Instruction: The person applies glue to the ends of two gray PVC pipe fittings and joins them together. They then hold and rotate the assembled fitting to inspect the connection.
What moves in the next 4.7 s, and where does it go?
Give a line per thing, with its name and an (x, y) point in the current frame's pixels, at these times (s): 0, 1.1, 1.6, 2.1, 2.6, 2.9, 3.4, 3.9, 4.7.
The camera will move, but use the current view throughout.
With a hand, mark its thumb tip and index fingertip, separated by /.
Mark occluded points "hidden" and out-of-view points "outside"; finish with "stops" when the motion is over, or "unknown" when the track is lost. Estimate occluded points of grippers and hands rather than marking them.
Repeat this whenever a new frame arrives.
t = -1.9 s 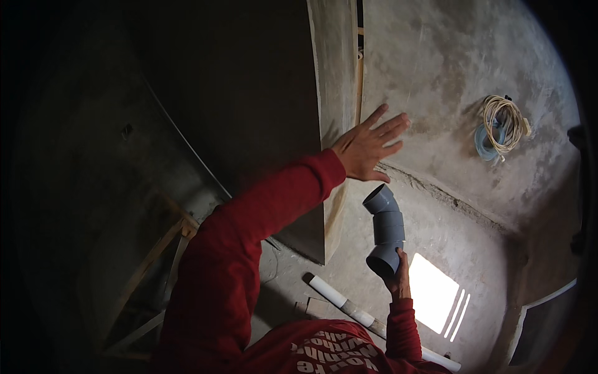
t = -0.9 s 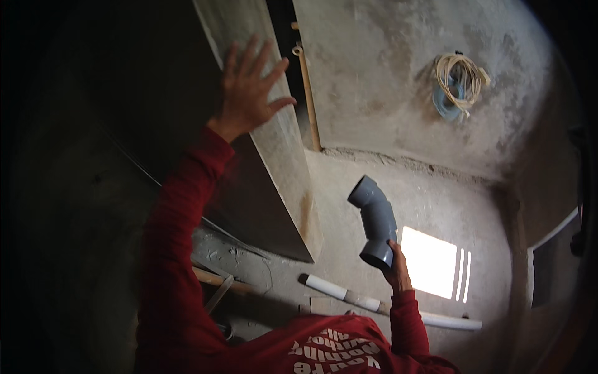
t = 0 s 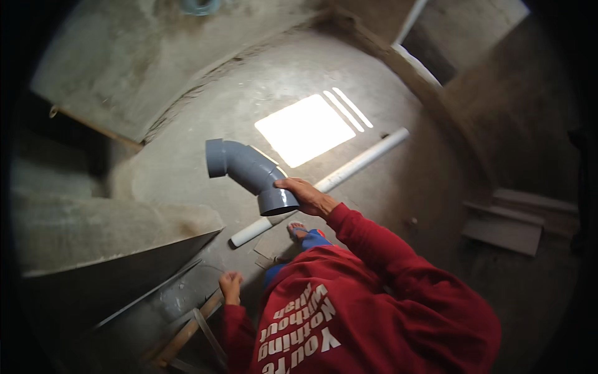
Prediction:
gray PVC elbow fitting assembly: (250, 169) (338, 185) (411, 167) (446, 167) (436, 158) (433, 167) (426, 188) (382, 201) (273, 174)
left hand: (239, 273)/(237, 273) (274, 308)/(274, 310) (293, 291)/(292, 290) (335, 298)/(332, 297) (336, 294)/(340, 300) (338, 302)/(342, 310) (331, 302)/(331, 305) (323, 258)/(323, 258) (338, 288)/(339, 290)
right hand: (276, 180)/(270, 186) (365, 203)/(348, 209) (435, 187)/(415, 190) (464, 184)/(451, 187) (457, 175)/(442, 179) (452, 180)/(441, 184) (438, 196)/(437, 200) (389, 203)/(392, 214) (281, 177)/(292, 166)

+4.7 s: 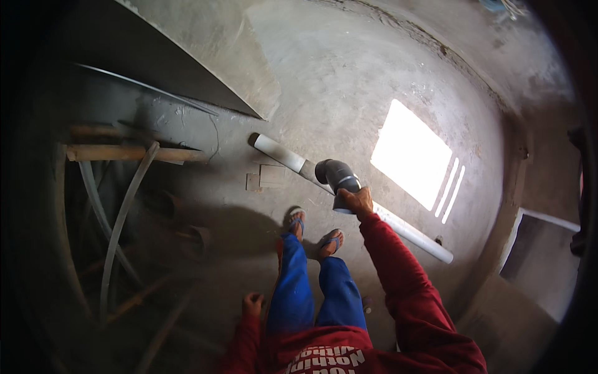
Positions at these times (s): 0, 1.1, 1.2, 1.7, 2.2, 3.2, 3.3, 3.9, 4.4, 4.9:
gray PVC elbow fitting assembly: (340, 178) (286, 130) (287, 129) (285, 128) (282, 125) (285, 114) stops
left hand: (261, 296)/(259, 296) (286, 299)/(287, 299) (286, 298)/(288, 298) (287, 298)/(288, 297) (283, 297)/(285, 297) (274, 295)/(275, 296) (273, 295)/(274, 296) (271, 294)/(272, 294) (268, 226)/(267, 228) (298, 221)/(297, 216)
right hand: (340, 193)/(359, 193) (293, 129)/(285, 130) (294, 128)/(286, 130) (291, 126)/(282, 129) (293, 117)/(274, 118) (286, 119)/(286, 99) (286, 120)/(286, 99) (286, 122)/(291, 94) (366, 245)/(371, 239) (372, 223)/(377, 205)

